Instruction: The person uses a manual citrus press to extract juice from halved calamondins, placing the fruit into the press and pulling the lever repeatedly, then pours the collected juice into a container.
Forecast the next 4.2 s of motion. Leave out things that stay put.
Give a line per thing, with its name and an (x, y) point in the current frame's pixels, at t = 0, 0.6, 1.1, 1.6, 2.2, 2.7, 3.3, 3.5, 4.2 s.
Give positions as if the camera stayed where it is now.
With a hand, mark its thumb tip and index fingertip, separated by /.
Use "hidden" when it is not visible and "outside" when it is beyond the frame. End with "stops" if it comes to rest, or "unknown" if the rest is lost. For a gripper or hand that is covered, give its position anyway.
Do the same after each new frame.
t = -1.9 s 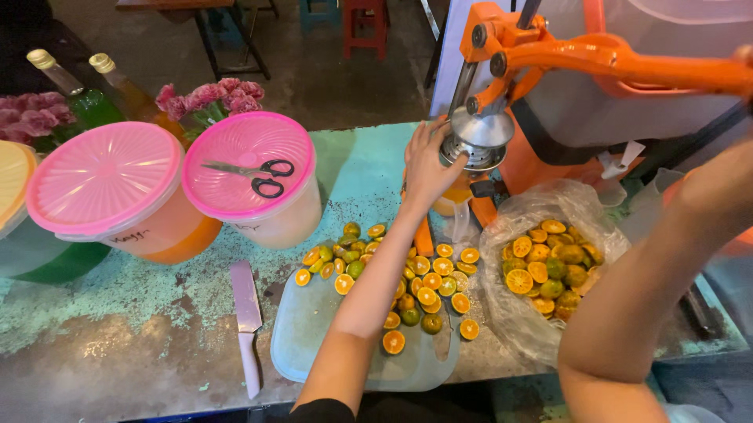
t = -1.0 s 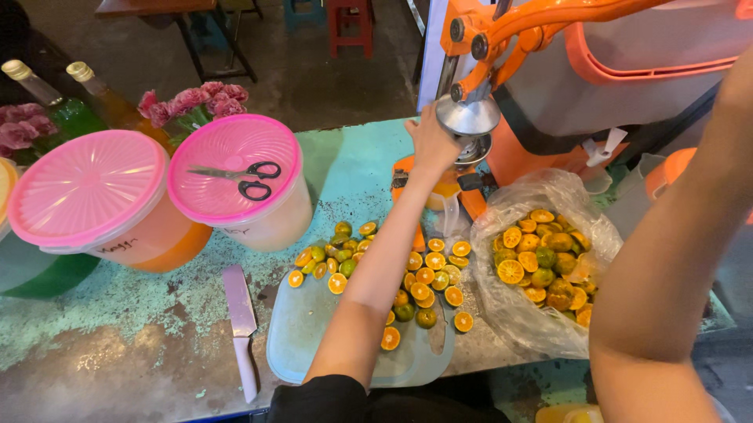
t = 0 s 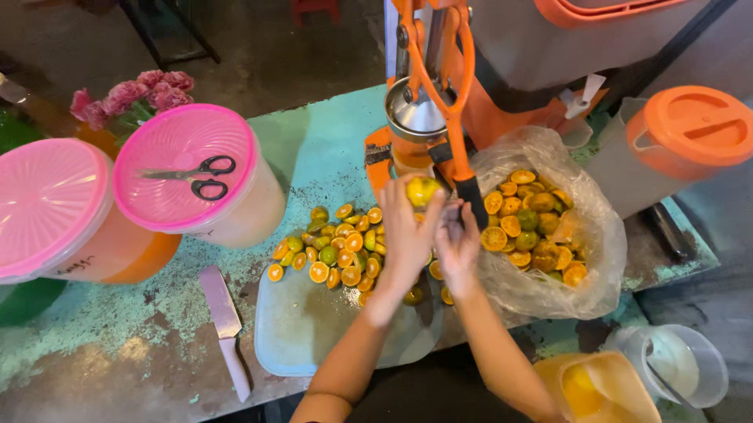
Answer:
orange citrus press lever: (454, 118) (444, 108) stops
yellow-green calamondin half: hidden hidden hidden (392, 233) (389, 216) (378, 207) (386, 202) (389, 202) (396, 198)
left hand: (443, 195)/(423, 179) (555, 215)/(560, 192) (426, 235)/(437, 219) (354, 222)/(358, 201) (376, 216)/(387, 212) (371, 216)/(376, 201) (387, 212)/(375, 192) (392, 212)/(380, 190) (400, 211)/(386, 185)
right hand: (475, 210)/(467, 205) (485, 208)/(456, 196) (425, 229)/(413, 214) (393, 245)/(390, 220) (392, 227)/(392, 203) (405, 235)/(416, 213) (401, 211)/(399, 193) (405, 212)/(401, 195) (415, 209)/(409, 187)

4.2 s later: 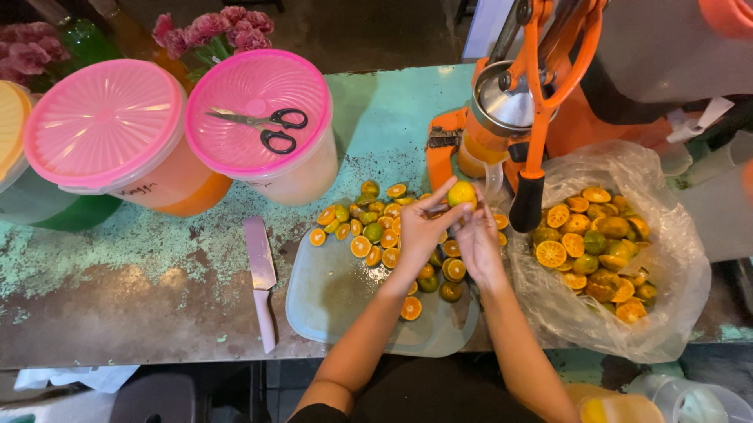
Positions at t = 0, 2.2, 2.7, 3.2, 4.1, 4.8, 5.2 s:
orange citrus press lever: (544, 110) hidden hidden (726, 45) (598, 127) (546, 114) (540, 114)
left hand: (465, 209)/(456, 178) (532, 101)/(526, 91) (529, 102)/(523, 79) (513, 122)/(466, 69) (485, 60)/(475, 24) (485, 62)/(472, 28) (488, 66)/(471, 33)

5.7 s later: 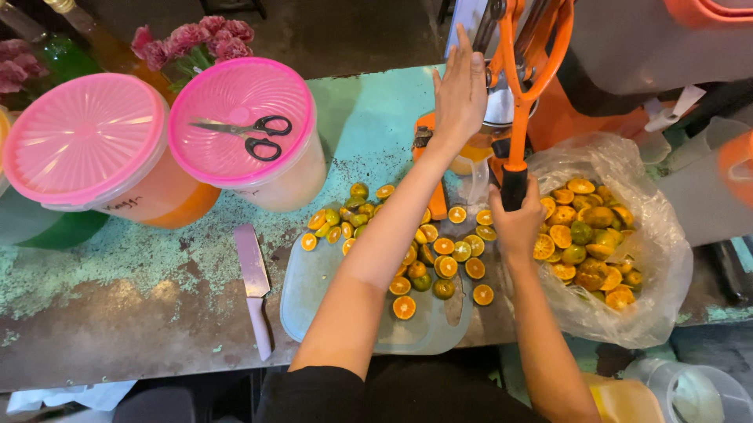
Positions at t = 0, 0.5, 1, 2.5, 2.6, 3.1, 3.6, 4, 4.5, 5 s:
orange citrus press lever: (522, 103) (566, 111) (532, 107) (544, 117) (561, 122) (539, 118) (546, 119) (580, 127) (530, 111) (579, 121)
right hand: (495, 186)/(514, 178) (563, 230)/(601, 189) (507, 197)/(531, 173) (522, 216)/(556, 179) (546, 238)/(583, 192) (515, 214)/(546, 179) (524, 220)/(557, 183) (573, 252)/(606, 201) (499, 197)/(527, 168) (576, 251)/(604, 198)

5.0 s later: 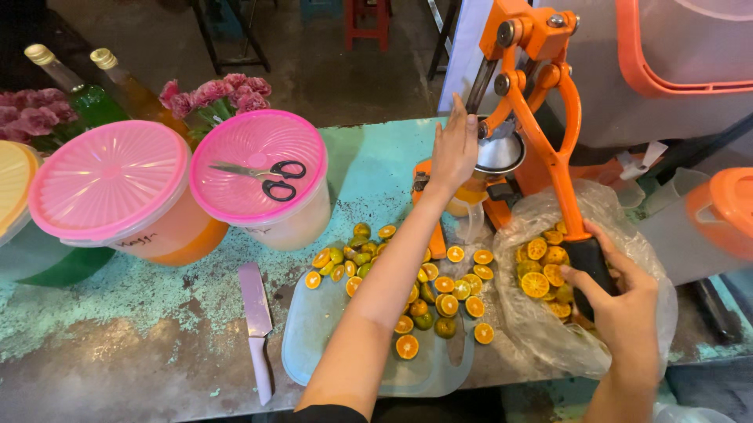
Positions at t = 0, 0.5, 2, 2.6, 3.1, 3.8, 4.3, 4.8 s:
orange citrus press lever: (558, 162) (515, 150) (541, 161) (518, 153) (534, 156) (679, 73) stops
yellow-green calamondin half: hidden hidden hidden hidden hidden (494, 144) (483, 148) (470, 147)
left hand: (472, 116)/(453, 94) (472, 113)/(454, 91) (470, 115)/(461, 91) (466, 124)/(450, 94) (465, 150)/(452, 121) (513, 151)/(480, 117) (499, 159)/(474, 130) (478, 155)/(467, 142)
right hand: (566, 275)/(585, 227) (494, 230)/(518, 198) (533, 256)/(557, 213) (499, 233)/(521, 199) (521, 268)/(561, 240) outside outside outside

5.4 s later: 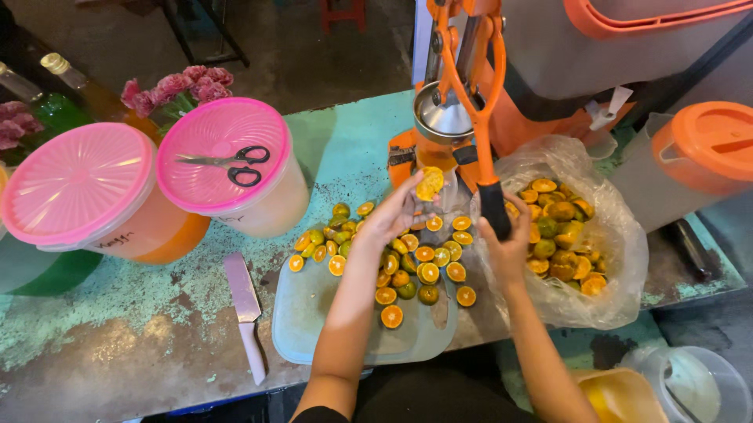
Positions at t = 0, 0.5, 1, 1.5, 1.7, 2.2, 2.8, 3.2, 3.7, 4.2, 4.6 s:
orange citrus press lever: (481, 118) (464, 114) (471, 116) (473, 118) (474, 119) (475, 121) (513, 127) (595, 49) (611, 17) (504, 132) (471, 123)
yellow-green calamondin half: hidden hidden hidden hidden hidden (386, 222) (418, 179) (430, 127) hidden hidden hidden
left hand: (420, 175)/(437, 180) (555, 226)/(530, 217) (497, 252)/(495, 243) (382, 245)/(383, 225) (388, 249)/(392, 226) (403, 237)/(399, 215) (417, 191)/(421, 173) (442, 134)/(426, 111) (456, 119)/(436, 99) (416, 97)/(405, 80) (424, 85)/(402, 67)
right hand: (480, 222)/(504, 198) (462, 209)/(488, 181) (460, 209)/(485, 183) (464, 213)/(487, 186) (465, 213)/(487, 187) (466, 216)/(488, 189) (534, 252)/(580, 234) (654, 175)/(685, 149) (637, 183)/(669, 147) (510, 241)/(518, 226) (457, 197)/(464, 196)

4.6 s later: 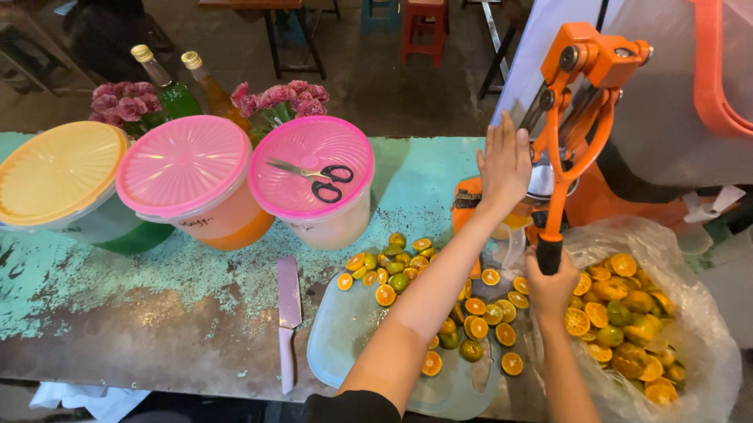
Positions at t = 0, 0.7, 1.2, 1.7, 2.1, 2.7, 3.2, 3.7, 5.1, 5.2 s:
orange citrus press lever: (562, 181) (594, 204) (567, 182) (600, 193) (564, 187) (598, 195) (581, 184) (597, 190) (597, 191) (576, 183)
left hand: (523, 135)/(502, 113) (528, 143)/(512, 125) (524, 135)/(518, 123) (520, 131)/(509, 121) (521, 139)/(508, 128) (523, 136)/(513, 126) stops
right hand: (531, 252)/(537, 252) (571, 295)/(579, 309) (534, 252)/(539, 256) (584, 293)/(595, 318) (532, 257)/(535, 270) (580, 292)/(590, 315) (553, 263)/(556, 269) (578, 284)/(588, 306) (574, 284)/(584, 300) (548, 260)/(554, 271)

